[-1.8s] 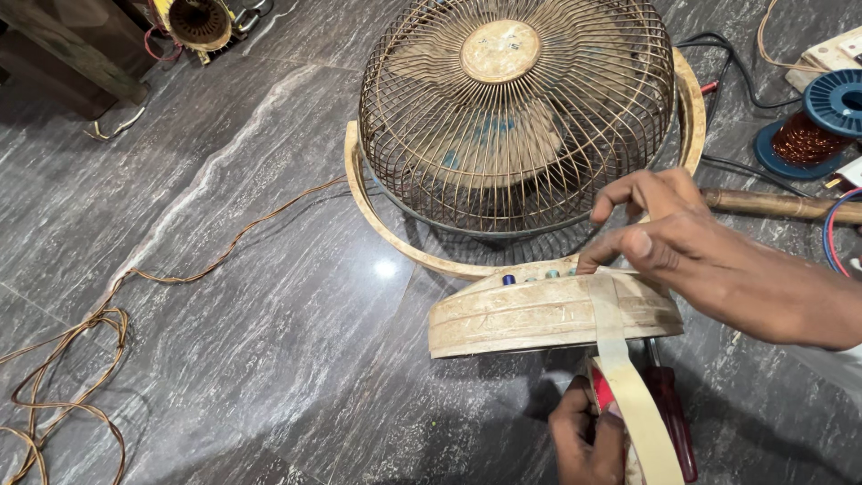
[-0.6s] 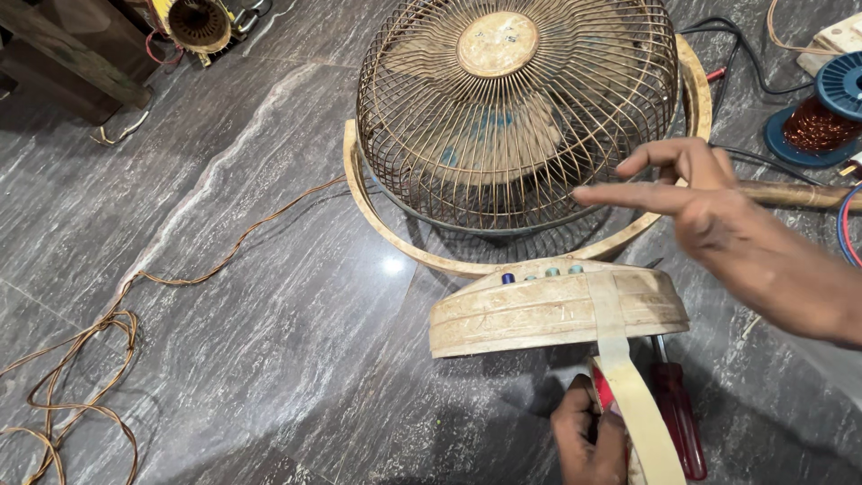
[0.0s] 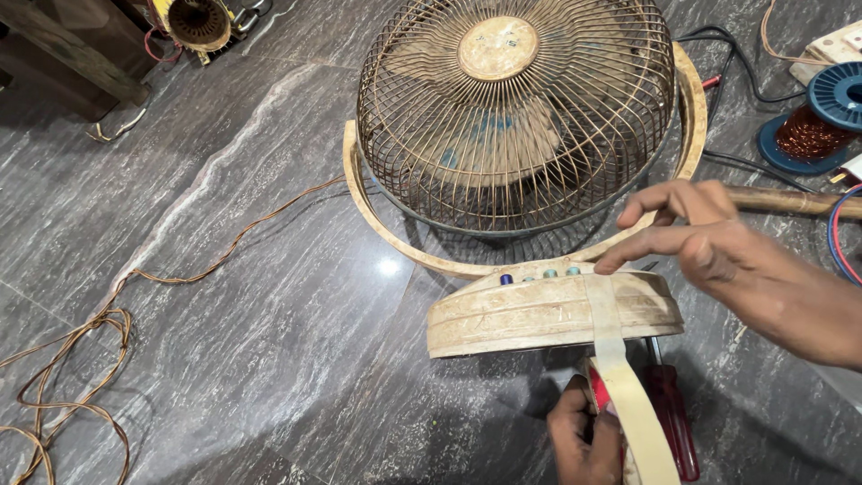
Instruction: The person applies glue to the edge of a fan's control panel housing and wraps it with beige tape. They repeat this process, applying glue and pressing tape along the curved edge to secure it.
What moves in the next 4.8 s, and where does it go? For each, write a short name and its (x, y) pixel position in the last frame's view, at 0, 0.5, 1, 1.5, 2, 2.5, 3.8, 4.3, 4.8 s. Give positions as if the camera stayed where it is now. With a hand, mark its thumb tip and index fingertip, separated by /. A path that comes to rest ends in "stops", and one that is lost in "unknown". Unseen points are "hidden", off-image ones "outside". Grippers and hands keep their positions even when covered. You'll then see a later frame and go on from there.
beige masking tape roll: (632, 428) (629, 421) (625, 420) (623, 421) (630, 422) (624, 418) (621, 414) (616, 419) (626, 420)
right hand: (681, 246)/(615, 266) (698, 407)/(621, 322) (670, 454)/(616, 345) (671, 446)/(614, 353) (690, 430)/(626, 354) (727, 335)/(696, 331) (830, 333)/(770, 396) (766, 324)/(767, 379) (660, 479)/(604, 369)

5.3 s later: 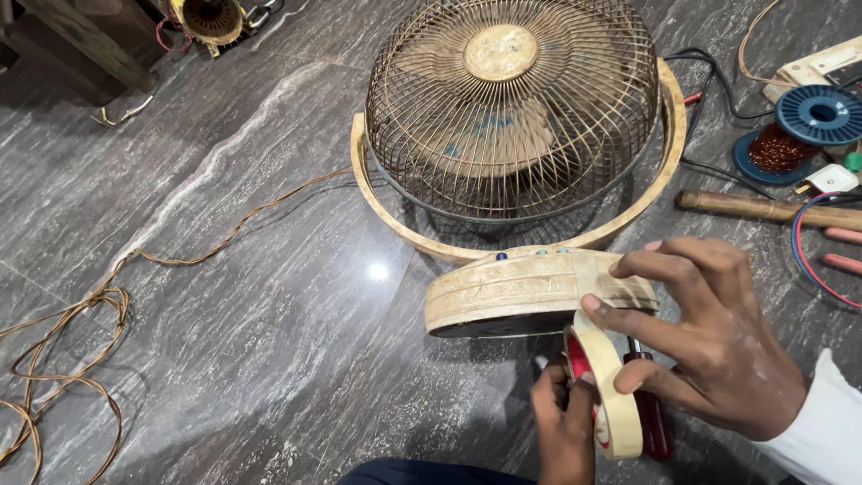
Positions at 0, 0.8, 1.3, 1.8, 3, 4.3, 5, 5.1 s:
beige masking tape roll: (603, 392) (597, 387) (595, 387) (595, 390) (593, 390) (584, 405) (564, 383) (570, 382)
left hand: (585, 374)/(589, 372) (579, 376)/(574, 364) (582, 375)/(591, 370) (582, 372)/(594, 377) (583, 372)/(593, 376) (554, 436)/(564, 398) (578, 444)/(564, 419) (577, 449)/(564, 420)
right hand: (616, 390)/(590, 308) (634, 382)/(599, 306) (653, 385)/(599, 310) (642, 383)/(590, 315) (648, 362)/(597, 296) (619, 469)/(583, 424) (706, 291)/(765, 260) (686, 285)/(743, 253)

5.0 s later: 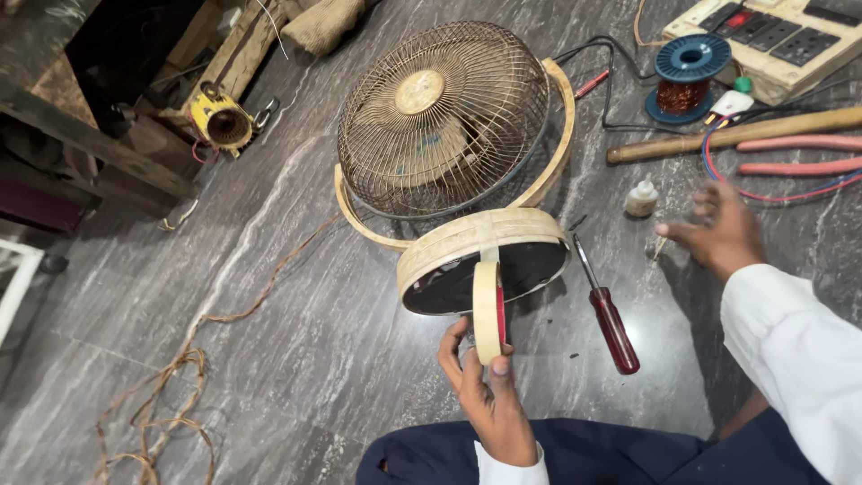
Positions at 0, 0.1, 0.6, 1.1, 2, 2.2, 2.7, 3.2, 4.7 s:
beige masking tape roll: (489, 313) (489, 309) (481, 309) (469, 297) stops
small white glue bottle: (641, 199) (641, 199) (649, 203) (572, 278) (536, 321) (537, 323) (540, 325) (540, 324) (533, 327)
left hand: (499, 349)/(506, 345) (493, 350)/(502, 344) (467, 364)/(484, 343) (440, 329)/(464, 322) (428, 320)/(461, 319) (427, 319)/(457, 318) (425, 321)/(457, 317) stops
right hand: (663, 229)/(710, 186) (650, 230)/(694, 187) (632, 214)/(651, 199) (572, 281)/(557, 270) (521, 322)/(519, 326) (521, 324)/(518, 327) (522, 326)/(517, 329) (522, 324)/(518, 330) (518, 316)/(509, 329)

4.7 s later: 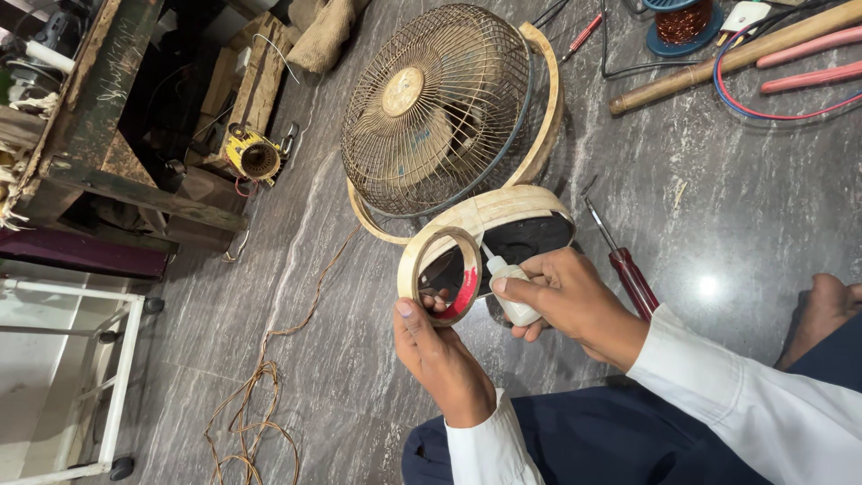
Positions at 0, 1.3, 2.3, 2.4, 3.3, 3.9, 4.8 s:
right hand: (498, 283)/(499, 296) (508, 296)/(517, 291) (513, 293)/(519, 282) (513, 292)/(518, 279) (514, 297)/(519, 281) (511, 293)/(516, 276) (507, 287)/(516, 277)

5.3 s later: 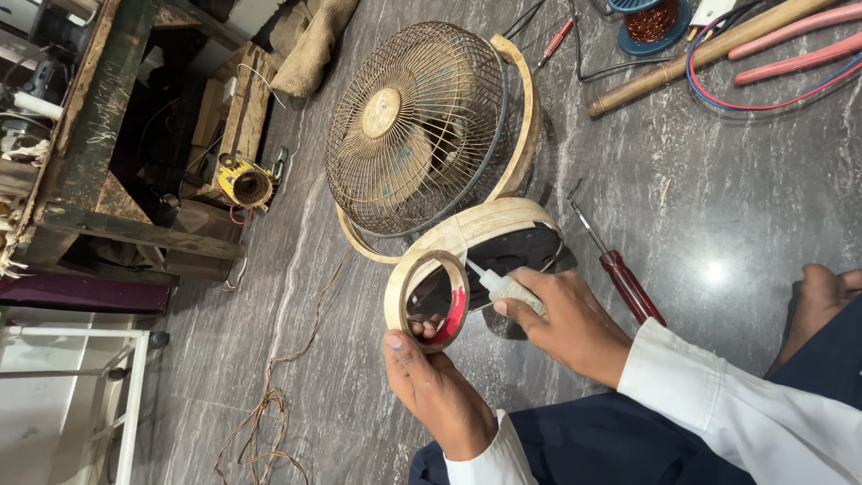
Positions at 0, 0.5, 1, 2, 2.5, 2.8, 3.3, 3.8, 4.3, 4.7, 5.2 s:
small white glue bottle: (512, 294) (512, 294) (509, 301) (502, 309) (551, 293) (539, 259) (536, 252) (536, 254) (534, 256) (547, 253) (643, 177)
left hand: (385, 339)/(422, 327) (384, 340)/(421, 327) (383, 338)/(420, 325) (383, 340)/(419, 330) (381, 337)/(419, 324) (383, 336)/(420, 323) (384, 335)/(419, 321) (386, 334)/(424, 321) (390, 332)/(423, 317) (388, 332)/(422, 317) (414, 346)/(444, 329)
right hand: (498, 303)/(507, 291) (497, 303)/(504, 292) (492, 305)/(498, 303) (486, 306)/(490, 316) (538, 308)/(541, 293) (528, 276)/(529, 250) (524, 266)/(527, 238) (525, 265)/(532, 236) (522, 268)/(532, 239) (542, 267)/(549, 242) (635, 193)/(652, 153)

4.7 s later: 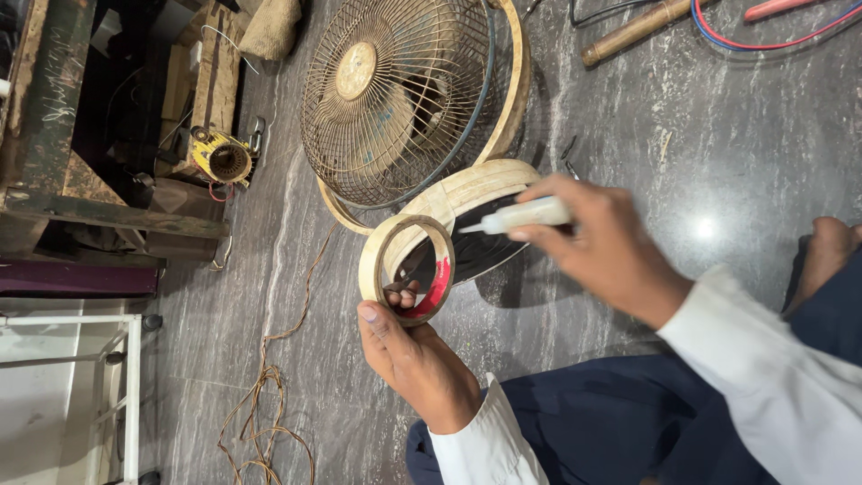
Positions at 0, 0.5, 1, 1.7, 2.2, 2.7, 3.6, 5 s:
beige masking tape roll: (407, 269) (417, 275) (419, 276) (451, 264) (437, 272) (446, 260) (467, 262) (458, 262)
small white glue bottle: (528, 216) (630, 127) (631, 133) (601, 137) stops
left hand: (357, 312)/(395, 292) (387, 325)/(420, 303) (402, 330)/(427, 301) (467, 305)/(484, 291) (455, 329)/(439, 304) (375, 214)/(319, 187) (428, 222)/(352, 168) (435, 217)/(358, 166)
right hand: (523, 231)/(530, 204) (622, 146)/(640, 100) (621, 148)/(656, 98) (517, 263)/(509, 229) (432, 285)/(431, 288) (445, 266)/(446, 284) (461, 262)/(464, 282) (454, 256)/(450, 270)

